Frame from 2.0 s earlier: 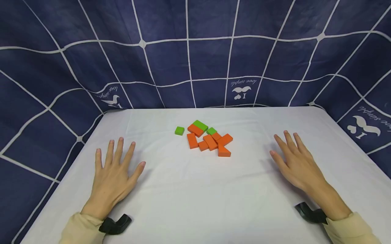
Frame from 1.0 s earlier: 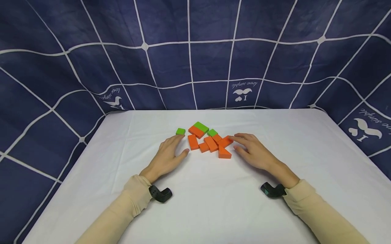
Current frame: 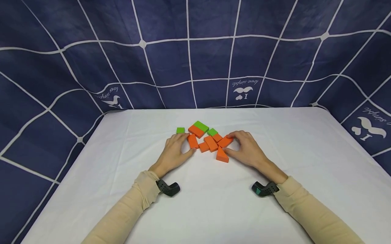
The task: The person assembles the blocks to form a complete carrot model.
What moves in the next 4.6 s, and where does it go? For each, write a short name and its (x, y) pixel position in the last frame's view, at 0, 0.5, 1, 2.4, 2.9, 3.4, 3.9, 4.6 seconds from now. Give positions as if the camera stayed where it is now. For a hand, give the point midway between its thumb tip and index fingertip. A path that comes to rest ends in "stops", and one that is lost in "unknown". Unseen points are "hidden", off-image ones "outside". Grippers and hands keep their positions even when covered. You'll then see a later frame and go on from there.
orange rectangular block: (193, 142) (192, 142) (189, 148) (188, 163) stops
orange rectangular block: (225, 142) (228, 139) (224, 137) (197, 163) stops
left hand: (189, 142) (189, 143) (186, 149) (186, 165) stops
right hand: (225, 144) (228, 140) (224, 139) (196, 165) (195, 163) (195, 163) (196, 158) (190, 134)

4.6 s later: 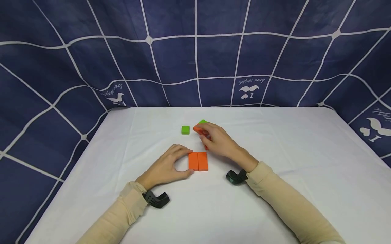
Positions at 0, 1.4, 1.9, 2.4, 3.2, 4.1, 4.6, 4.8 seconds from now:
orange rectangular block: (198, 129) (202, 131) (203, 132) (206, 131) (213, 150) (212, 162) stops
right hand: (196, 133) (200, 131) (200, 131) (202, 131) (208, 152) (210, 164) stops

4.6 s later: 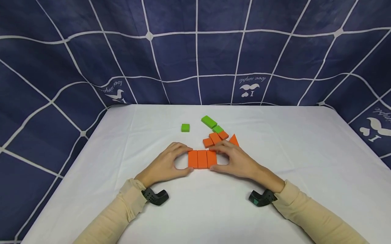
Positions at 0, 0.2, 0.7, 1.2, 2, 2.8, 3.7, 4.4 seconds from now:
small orange square block: (208, 142) (208, 142) (208, 142) (208, 142) (207, 143) (208, 143) (200, 170) (200, 172)
right hand: (208, 161) (207, 160) (207, 160) (208, 160) (205, 142) (206, 145) (196, 173) (195, 175)

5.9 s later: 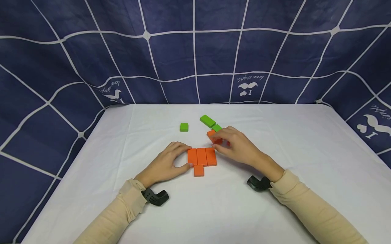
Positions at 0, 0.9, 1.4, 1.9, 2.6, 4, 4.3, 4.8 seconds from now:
small orange square block: hidden (223, 134) (223, 136) (223, 135) (218, 141) (210, 169) stops
right hand: (211, 145) (222, 135) (223, 137) (222, 135) (214, 142) (205, 173) stops

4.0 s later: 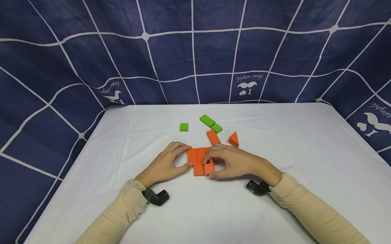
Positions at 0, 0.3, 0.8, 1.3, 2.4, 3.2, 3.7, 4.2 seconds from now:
orange rectangular block: (213, 138) (213, 138) (213, 138) (213, 136) (218, 138) (209, 152) (204, 168) (205, 179)
right hand: (204, 173) (205, 173) (205, 174) (209, 147) (220, 140) (211, 155) (207, 170) (207, 182)

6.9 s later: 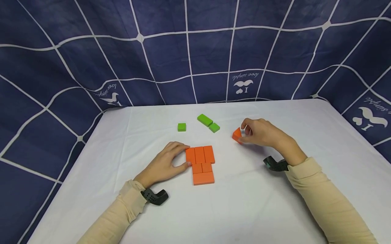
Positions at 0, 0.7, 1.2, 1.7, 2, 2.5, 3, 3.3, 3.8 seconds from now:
orange triangular block: (237, 135) (236, 136) (229, 137) (217, 146) (212, 157) (207, 175) (205, 184) stops
right hand: (241, 136) (241, 138) (235, 139) (225, 149) (219, 158) (213, 176) (211, 185) stops

